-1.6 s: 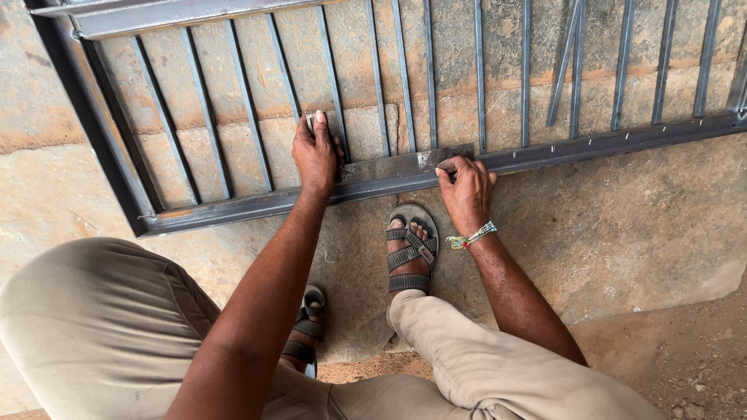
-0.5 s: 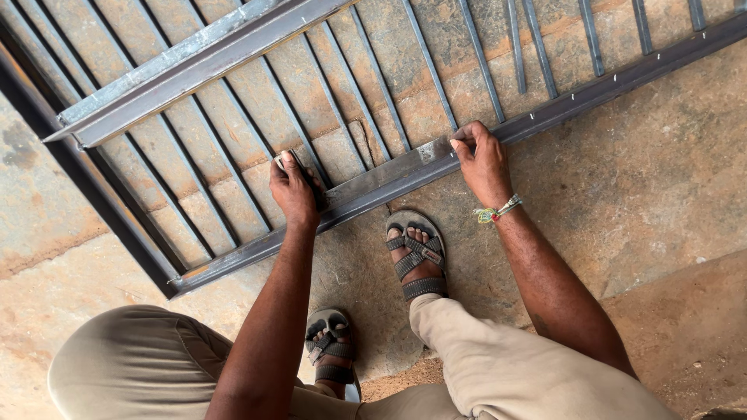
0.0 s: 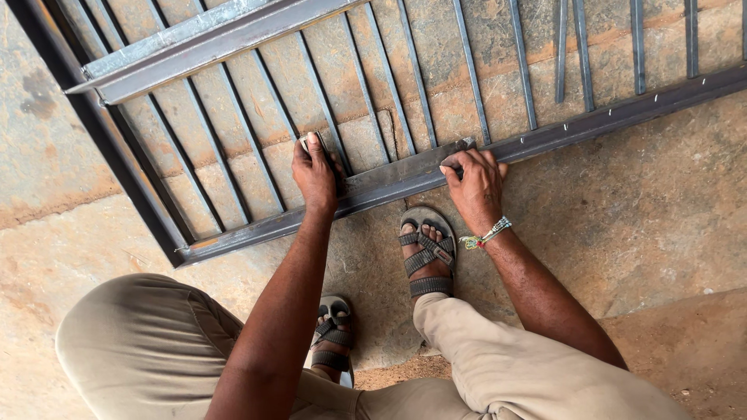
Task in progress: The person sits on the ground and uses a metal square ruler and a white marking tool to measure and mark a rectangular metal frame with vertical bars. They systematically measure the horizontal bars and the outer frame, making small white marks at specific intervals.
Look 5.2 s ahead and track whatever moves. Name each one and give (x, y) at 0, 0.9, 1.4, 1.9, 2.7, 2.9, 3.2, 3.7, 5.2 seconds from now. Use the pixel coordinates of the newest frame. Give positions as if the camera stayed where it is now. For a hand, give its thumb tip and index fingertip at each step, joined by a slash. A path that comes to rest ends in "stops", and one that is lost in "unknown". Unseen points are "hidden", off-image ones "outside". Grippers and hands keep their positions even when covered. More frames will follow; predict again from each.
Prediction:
small white marking chalk: (442, 167) (454, 165) (453, 167) (453, 167) (525, 129) (474, 153) (454, 168) stops
left hand: (312, 133)/(321, 144) (327, 132)/(331, 137) (328, 130)/(337, 145) (329, 132)/(322, 135) (325, 131)/(334, 146) (326, 131)/(334, 142) (326, 132)/(329, 137) (326, 131)/(323, 134) (318, 124)/(328, 132)
right hand: (443, 168)/(448, 167) (455, 167)/(463, 165) (452, 170)/(461, 168) (453, 169)/(461, 168) (524, 132)/(530, 128) (478, 155)/(481, 151) (455, 170)/(460, 167) stops

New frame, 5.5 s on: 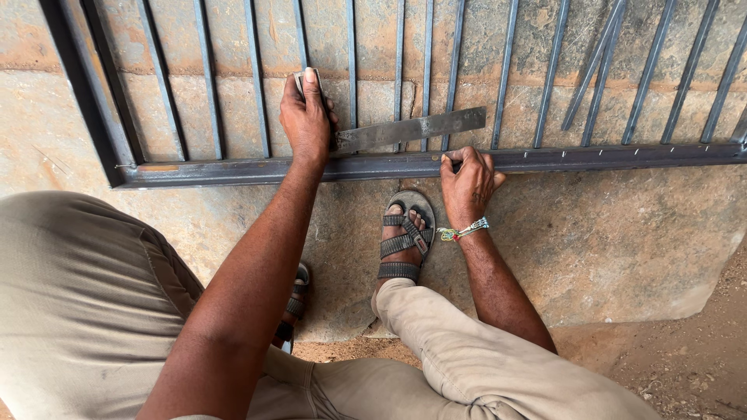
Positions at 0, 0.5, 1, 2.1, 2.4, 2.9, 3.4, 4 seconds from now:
metal try square: (386, 133) (381, 130) (349, 149) (357, 149) stops
small white marking chalk: (444, 156) (446, 158) (487, 138) (454, 147) (453, 147) (455, 147) (456, 146) (423, 158)
left hand: (312, 71)/(303, 73) (303, 65)/(310, 74) (279, 73)/(283, 86) (286, 80)/(269, 83) (286, 79)/(274, 82) (288, 76)/(271, 79) (291, 75)/(274, 78) (296, 73)/(283, 76)
right hand: (443, 160)/(451, 161) (451, 162)/(457, 159) (486, 140)/(493, 134) (454, 146)/(454, 142) (453, 146)/(453, 142) (455, 147)/(455, 143) (457, 146)/(457, 142) (426, 159)/(428, 154)

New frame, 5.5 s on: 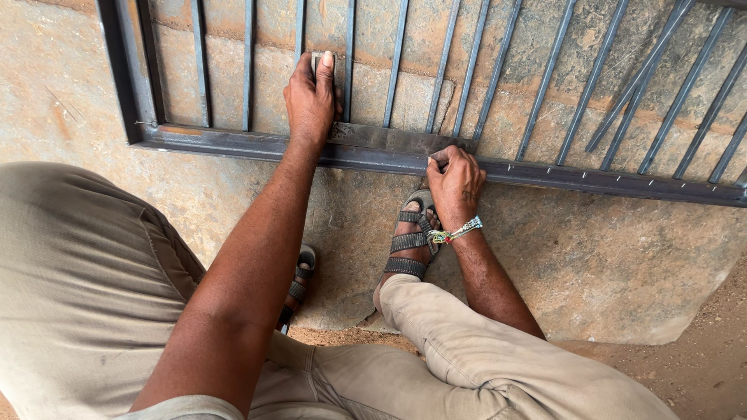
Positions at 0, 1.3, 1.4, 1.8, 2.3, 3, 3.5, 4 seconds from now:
metal try square: (377, 136) (376, 120) (366, 118) (345, 128) stops
small white marking chalk: (430, 160) (439, 153) (455, 147) (452, 134) (449, 135) (450, 136) (449, 136) (424, 144)
left hand: (331, 55)/(315, 54) (308, 37)/(310, 44) (303, 34)/(285, 32) (277, 38)/(281, 51) (281, 47)/(280, 57) (283, 46)/(266, 47) (287, 45)/(268, 46) (291, 44)/(271, 43)
right hand: (431, 162)/(438, 163) (442, 155)/(447, 154) (456, 148)/(461, 148) (454, 134)/(458, 134) (452, 134)/(456, 134) (452, 136)/(455, 135) (452, 136)/(456, 136) (427, 145)/(431, 145)

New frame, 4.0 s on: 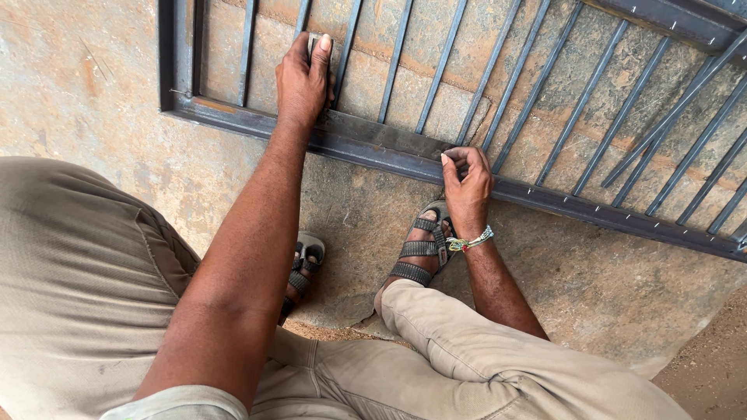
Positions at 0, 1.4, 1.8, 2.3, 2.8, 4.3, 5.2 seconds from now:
metal try square: (370, 133) (370, 129) (370, 129) (370, 131) (370, 130) outside (336, 118)
small white marking chalk: (444, 156) (422, 159) (422, 159) (421, 158) (420, 161) (565, 140) (421, 135)
left hand: (331, 38)/(308, 33) (334, 34)/(314, 28) (335, 34)/(314, 27) (336, 33)/(313, 25) (336, 32)/(314, 24) outside (278, 43)/(279, 49)
right hand: (447, 158)/(451, 158) (424, 160)/(429, 159) (424, 160)/(428, 159) (422, 159)/(428, 159) (421, 163)/(428, 163) (574, 146)/(579, 143) (419, 134)/(424, 138)

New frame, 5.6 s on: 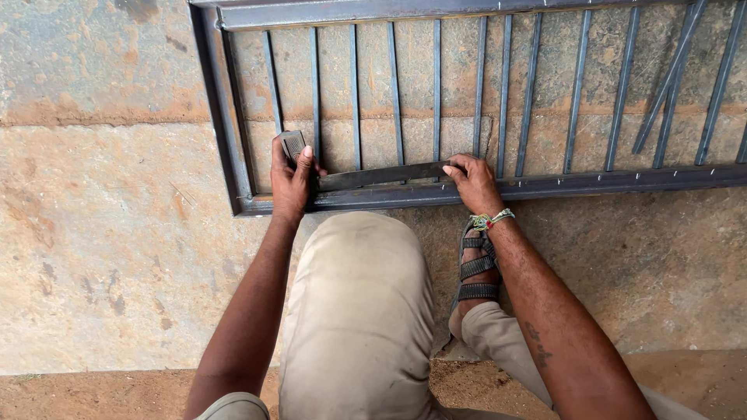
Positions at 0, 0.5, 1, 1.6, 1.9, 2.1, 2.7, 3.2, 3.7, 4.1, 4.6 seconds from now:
small white marking chalk: (445, 168) (439, 179) (440, 180) (459, 167) (455, 168) (456, 169) (453, 171) (454, 170) (455, 170) (441, 178) (418, 189)
right hand: (442, 168)/(446, 164) (439, 179)/(441, 176) (439, 178)/(441, 175) (458, 164)/(454, 158) (456, 168)/(454, 160) (457, 168)/(455, 162) (455, 171)/(452, 165) (455, 170)/(452, 165) (455, 170)/(453, 165) (441, 176)/(442, 169) (420, 188)/(423, 186)

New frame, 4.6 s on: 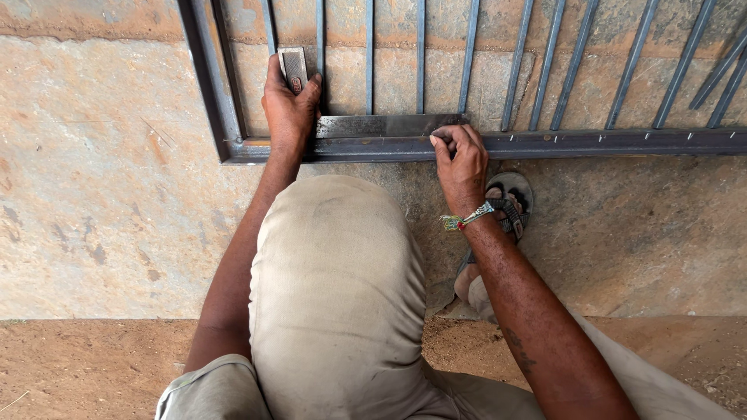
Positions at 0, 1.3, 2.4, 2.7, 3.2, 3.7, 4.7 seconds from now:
left hand: (316, 78)/(297, 58) (314, 70)/(290, 61) (321, 69)/(311, 82) (322, 69)/(313, 82) (322, 69)/(314, 86) (322, 69)/(310, 82) (322, 67)/(305, 67)

